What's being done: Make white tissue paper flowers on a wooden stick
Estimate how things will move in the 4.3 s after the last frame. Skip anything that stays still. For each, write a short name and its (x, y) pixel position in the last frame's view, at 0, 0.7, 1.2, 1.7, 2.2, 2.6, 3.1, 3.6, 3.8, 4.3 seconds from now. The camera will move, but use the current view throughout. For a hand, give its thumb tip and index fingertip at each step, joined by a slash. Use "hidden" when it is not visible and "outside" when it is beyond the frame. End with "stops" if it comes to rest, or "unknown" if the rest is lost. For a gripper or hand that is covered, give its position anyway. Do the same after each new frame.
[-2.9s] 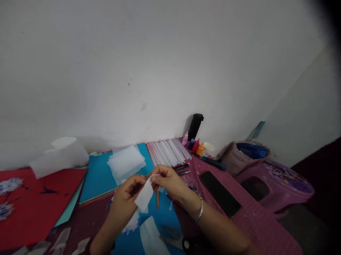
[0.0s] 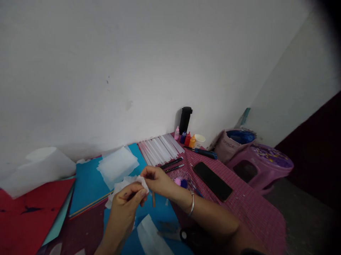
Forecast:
left hand: (144, 190)/(143, 199) (136, 189)/(138, 187) (138, 186)/(140, 184) (140, 190)/(144, 187) (139, 187)/(143, 187) (138, 186)/(139, 193) (136, 183)/(137, 189) (140, 189)/(138, 198) (137, 192)/(137, 198) (142, 190)/(141, 196)
right hand: (138, 182)/(141, 181) (140, 185)/(141, 184) (140, 181)/(142, 187) (142, 186)/(144, 188) (143, 186)/(144, 187) (144, 185)/(145, 186) (144, 186)/(145, 185) (142, 187)/(144, 187) stops

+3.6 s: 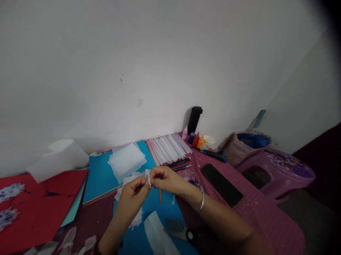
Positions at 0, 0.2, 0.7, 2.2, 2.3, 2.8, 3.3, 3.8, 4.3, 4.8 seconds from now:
small white tissue paper strip: (148, 178) (149, 181) (150, 182) (154, 192) stops
left hand: (149, 184)/(147, 193) (146, 187)/(146, 193) (151, 186)/(150, 191) (153, 190)/(150, 202) (153, 190)/(150, 202) (152, 192)/(151, 204) (154, 194)/(151, 205) (154, 194)/(153, 203) stops
right hand: (151, 183)/(153, 183) (151, 184)/(153, 183) (150, 184)/(152, 183) (154, 193)/(154, 189) (155, 192)/(155, 189) (156, 195)/(155, 191) (155, 197)/(156, 193) (156, 196)/(156, 192) stops

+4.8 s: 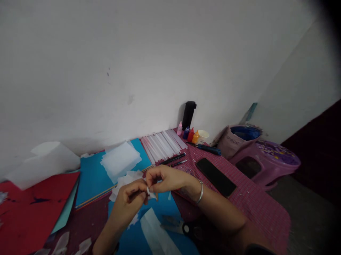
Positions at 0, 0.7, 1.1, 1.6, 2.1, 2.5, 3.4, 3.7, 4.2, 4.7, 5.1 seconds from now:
small white tissue paper strip: (150, 193) (150, 193) (141, 192) (135, 186) (145, 178) (144, 183) (150, 186) (150, 181) (155, 202) outside outside
left hand: (147, 193)/(147, 201) (150, 190)/(147, 202) (135, 192)/(128, 202) (128, 184)/(125, 184) (143, 184)/(142, 174) (138, 179)/(138, 184) (141, 182)/(143, 187) (148, 189)/(150, 179) (168, 231)/(166, 242) outside outside
right hand: (150, 193)/(151, 189) (151, 194)/(151, 190) (153, 183)/(146, 178) (148, 201)/(131, 176) (147, 186)/(141, 184) (144, 201)/(138, 191) (146, 167)/(136, 187) (148, 159)/(134, 178) (154, 181)/(139, 204) (163, 239)/outside (150, 252)/outside

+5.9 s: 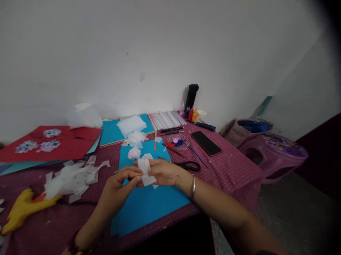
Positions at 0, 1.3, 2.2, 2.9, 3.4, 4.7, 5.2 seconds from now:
small white tissue paper strip: (145, 171) (139, 168) (136, 170) (137, 172) stops
left hand: (140, 177)/(140, 183) (140, 173)/(134, 180) (135, 168)/(132, 178) (134, 168)/(132, 175) (135, 175)/(136, 175) (140, 178)/(137, 182) (140, 178)/(137, 181)
right hand: (150, 178)/(137, 166) (143, 162)/(144, 160) (143, 167)/(132, 159) (138, 178)/(134, 167) (136, 175)/(141, 175) (142, 173)/(142, 176) (142, 174)/(142, 176)

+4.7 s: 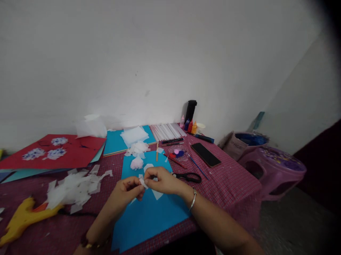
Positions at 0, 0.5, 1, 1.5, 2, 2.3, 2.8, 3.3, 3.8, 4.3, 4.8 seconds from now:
left hand: (145, 186)/(142, 190) (144, 186)/(142, 190) (144, 184)/(141, 187) (143, 185)/(139, 187) (146, 188)/(143, 187) (145, 184)/(141, 183) (145, 185)/(141, 184) (143, 185)/(141, 190) (144, 188)/(142, 193) (142, 191)/(142, 196) (144, 186)/(143, 189)
right hand: (147, 182)/(147, 185) (147, 182)/(147, 185) (146, 183)/(146, 186) (145, 185)/(144, 187) (149, 190)/(147, 190) (148, 188)/(146, 188) (148, 189)/(146, 187) (149, 187)/(147, 185) (148, 189)/(146, 188) (148, 191)/(146, 191) (148, 187)/(146, 186)

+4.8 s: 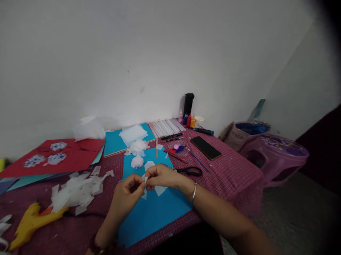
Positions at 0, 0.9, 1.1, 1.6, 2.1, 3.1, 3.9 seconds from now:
left hand: (145, 184)/(144, 186) (143, 184)/(143, 188) (143, 185)/(143, 189) (143, 184)/(142, 188) (144, 184)/(143, 187) (146, 183)/(143, 186) (134, 173)/(135, 169)

